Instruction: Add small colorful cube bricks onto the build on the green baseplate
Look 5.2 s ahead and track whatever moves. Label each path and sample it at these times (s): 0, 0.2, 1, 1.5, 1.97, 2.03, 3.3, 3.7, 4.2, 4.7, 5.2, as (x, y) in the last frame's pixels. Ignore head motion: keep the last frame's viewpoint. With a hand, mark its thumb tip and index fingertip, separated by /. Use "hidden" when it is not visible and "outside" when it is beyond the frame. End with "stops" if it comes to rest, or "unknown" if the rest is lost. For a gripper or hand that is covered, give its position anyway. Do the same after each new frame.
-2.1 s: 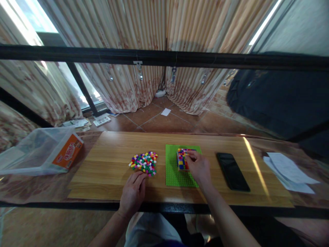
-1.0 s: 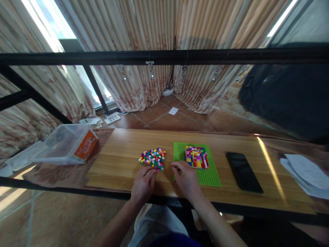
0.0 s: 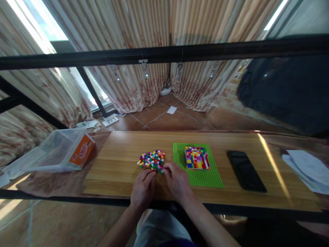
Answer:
small pink cube brick: (162, 171) (186, 163) (193, 157) (194, 157) (194, 156) hidden hidden hidden hidden hidden hidden
small magenta cube brick: hidden hidden hidden hidden hidden hidden hidden (162, 175) (163, 174) (159, 178) (157, 181)
left hand: (154, 178)/(157, 173) (154, 178)/(156, 172) (154, 177)/(156, 173) (154, 177)/(156, 173) (154, 177)/(156, 173) (154, 177)/(157, 173) (154, 178)/(157, 173) (154, 178)/(157, 173) (154, 178)/(157, 173) (157, 180)/(159, 176) (156, 182)/(157, 186)
right hand: (166, 169)/(163, 170) (188, 165)/(185, 163) (196, 157)/(193, 155) (196, 155)/(195, 151) (197, 156)/(196, 151) (197, 155)/(196, 151) (164, 172)/(164, 171) (163, 173)/(166, 174) (165, 173)/(166, 175) (161, 180)/(158, 181) (157, 183)/(154, 186)

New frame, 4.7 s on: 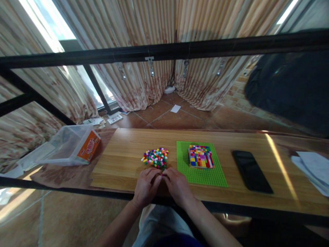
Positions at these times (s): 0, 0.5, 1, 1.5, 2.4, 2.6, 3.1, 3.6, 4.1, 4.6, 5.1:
small magenta cube brick: (162, 174) (160, 178) (161, 180) (181, 169) (201, 156) (200, 156) (201, 154) hidden hidden hidden hidden
small pink cube brick: hidden hidden hidden hidden hidden hidden hidden hidden hidden (161, 178) (170, 172)
left hand: (161, 177)/(162, 173) (160, 179)/(161, 182) (158, 178)/(158, 186) (162, 180)/(162, 184) stops
right hand: (164, 177)/(162, 178) (160, 179)/(158, 182) (163, 182)/(160, 181) (183, 171)/(180, 168) (204, 156)/(199, 155) (203, 156)/(198, 155) (203, 155)/(199, 150) (202, 156)/(198, 150) (196, 165)/(191, 159) (161, 182)/(158, 180) (172, 174)/(169, 173)

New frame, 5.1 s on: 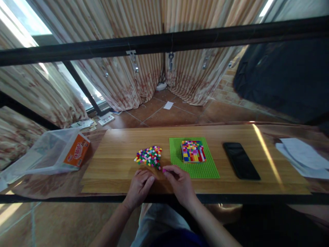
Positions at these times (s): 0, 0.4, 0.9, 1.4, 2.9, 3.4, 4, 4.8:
small pink cube brick: (163, 169) (195, 155) (195, 151) (195, 150) hidden hidden hidden hidden
small cube brick: (160, 168) (160, 168) (160, 168) (160, 168) (160, 168) (159, 168) (171, 166) (197, 151)
right hand: (165, 172)/(162, 171) (196, 158)/(192, 156) (197, 151)/(194, 151) (197, 150)/(192, 148) (179, 162)/(177, 160) (161, 169)/(160, 170) (173, 167)/(169, 167) (199, 150)/(197, 151)

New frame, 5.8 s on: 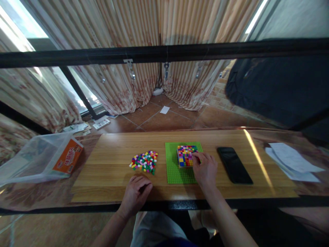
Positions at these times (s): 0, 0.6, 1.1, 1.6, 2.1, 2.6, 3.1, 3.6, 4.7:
small green cube brick: hidden hidden (153, 173) (153, 173) (153, 173) (154, 171) (155, 171) (188, 160) (193, 155)
right hand: (194, 156)/(192, 156) (195, 159)/(191, 156) (195, 161)/(192, 155) (171, 169)/(168, 167) (153, 173)/(156, 171) (155, 172)/(156, 172) (156, 172)/(156, 174) (190, 163)/(187, 160) (193, 154)/(194, 153)

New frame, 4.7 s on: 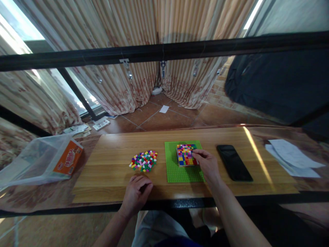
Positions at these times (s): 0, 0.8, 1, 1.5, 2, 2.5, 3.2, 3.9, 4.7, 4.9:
small cube brick: hidden hidden hidden (154, 163) (156, 162) (188, 158) (197, 155) (193, 153) (195, 152) (195, 152)
right hand: (192, 153)/(193, 152) (197, 153)/(196, 152) (178, 159)/(176, 158) (156, 165)/(153, 166) (161, 165)/(155, 164) (189, 161)/(188, 159) (198, 156)/(197, 154) (194, 153)/(194, 153) (196, 152)/(195, 151) (196, 152)/(195, 151)

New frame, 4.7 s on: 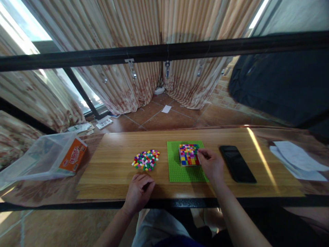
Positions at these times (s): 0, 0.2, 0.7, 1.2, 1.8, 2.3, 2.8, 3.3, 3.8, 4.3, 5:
small dark cube brick: hidden hidden hidden hidden (151, 169) (153, 170) (159, 170) (198, 159) (201, 155) (199, 153) (199, 153)
right hand: (198, 152)/(197, 151) (199, 152)/(198, 151) (200, 153)/(200, 151) (162, 170)/(158, 171) (152, 170)/(152, 173) (157, 173)/(154, 174) (162, 171)/(157, 174) (199, 160)/(197, 158) (202, 155)/(201, 155) (199, 153)/(198, 152) (200, 152)/(199, 151)

